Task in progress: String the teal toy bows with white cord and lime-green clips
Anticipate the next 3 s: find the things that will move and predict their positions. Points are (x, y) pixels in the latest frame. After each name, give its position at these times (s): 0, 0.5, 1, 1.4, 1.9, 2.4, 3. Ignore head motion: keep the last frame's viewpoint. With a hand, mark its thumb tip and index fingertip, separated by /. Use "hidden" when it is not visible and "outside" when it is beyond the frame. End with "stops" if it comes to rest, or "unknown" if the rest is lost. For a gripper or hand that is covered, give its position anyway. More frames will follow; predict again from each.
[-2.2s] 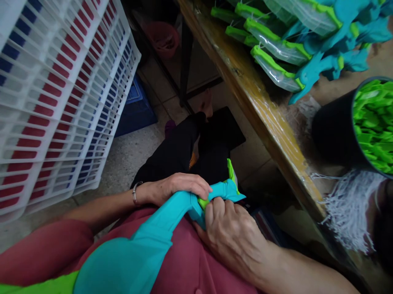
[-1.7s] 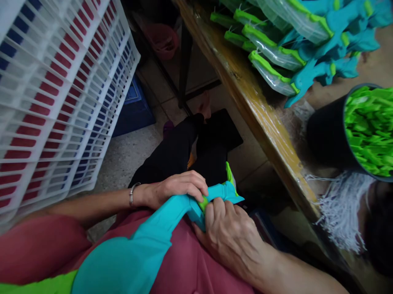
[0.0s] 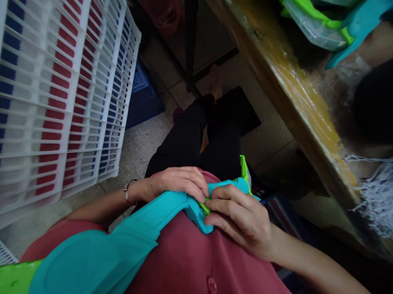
teal toy bow: (186, 203) (188, 201) (193, 200) (196, 201) (195, 205) (197, 212) (204, 147)
lime-green clip: (204, 207) (206, 205) (212, 201) (215, 200) (210, 203) (213, 208) (213, 156)
left hand: (196, 211)/(207, 207) (198, 211)/(209, 205) (205, 209)/(213, 201) (206, 220)/(216, 202) (201, 203)/(212, 204) (215, 210)/(219, 213) (215, 158)/(211, 139)
right hand: (211, 221)/(204, 207) (206, 231)/(203, 207) (209, 219)/(222, 216) (210, 219)/(227, 217) (201, 233)/(219, 217) (221, 224)/(226, 231) (338, 158)/(332, 157)

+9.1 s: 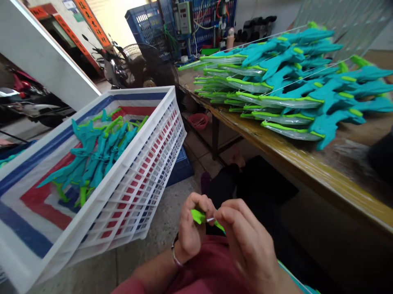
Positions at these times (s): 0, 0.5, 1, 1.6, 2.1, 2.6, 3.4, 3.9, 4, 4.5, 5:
teal toy bow: (287, 274) (277, 266) (272, 260) (269, 259) (269, 255) (260, 250) (248, 244) (264, 245) (265, 246) (291, 248) (289, 248)
lime-green clip: (274, 263) (285, 269) (281, 266) (278, 265) hidden hidden hidden hidden hidden (297, 259) (295, 258)
white cord: (211, 220) (207, 232) (204, 229) (204, 230) (237, 235) (276, 241) (238, 196) (303, 229) (301, 227) (297, 227) (294, 225)
left hand: (188, 207)/(205, 214) (195, 220)/(207, 228) (198, 218)/(207, 226) (195, 218)/(207, 228) (195, 211)/(207, 224) unknown
right hand: (224, 216)/(214, 221) (219, 233)/(208, 241) (211, 231)/(202, 235) (215, 230)/(207, 236) (210, 229)/(200, 233) (216, 214)/(206, 204) (248, 187)/(246, 191) (241, 197)/(234, 194) (238, 197)/(231, 195) (227, 208)/(219, 206) (225, 200)/(224, 208)

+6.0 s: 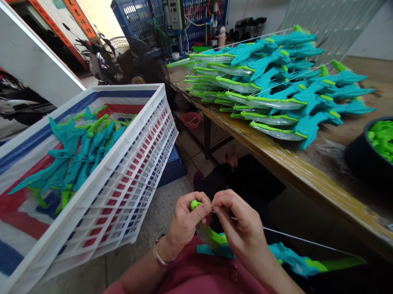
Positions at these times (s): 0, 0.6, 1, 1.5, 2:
teal toy bow: (274, 252) (270, 249) (266, 248) (269, 249) (279, 249)
lime-green clip: (280, 262) (276, 259) (273, 258) (276, 258) hidden
left hand: (211, 204)/(208, 213) (209, 202)/(206, 212) (206, 198)/(204, 211) stops
right hand: (217, 205)/(215, 212) (216, 206)/(211, 212) (219, 205)/(215, 213) (209, 207)/(206, 209) (226, 216)/(227, 223)

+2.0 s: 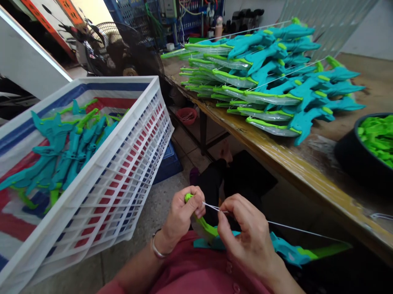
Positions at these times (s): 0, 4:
teal toy bow: (274, 243) (239, 22)
right hand: (222, 212)/(223, 219) (199, 43)/(203, 39)

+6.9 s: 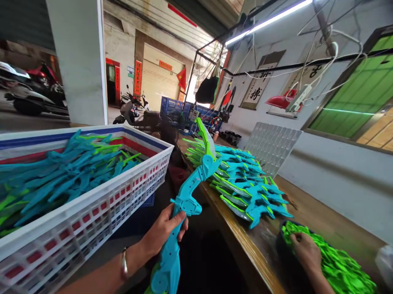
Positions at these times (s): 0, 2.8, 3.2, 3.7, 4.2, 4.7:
teal toy bow: (183, 206) hidden (169, 185) (180, 198) (164, 195) (185, 197)
lime-green clip: hidden hidden hidden (205, 195) (286, 216) hidden
right hand: (292, 233)/(294, 238) (293, 236)/(292, 240) (293, 223)/(297, 229) (207, 197)/(208, 197) (284, 220)/(289, 221) (300, 257)/(305, 260)

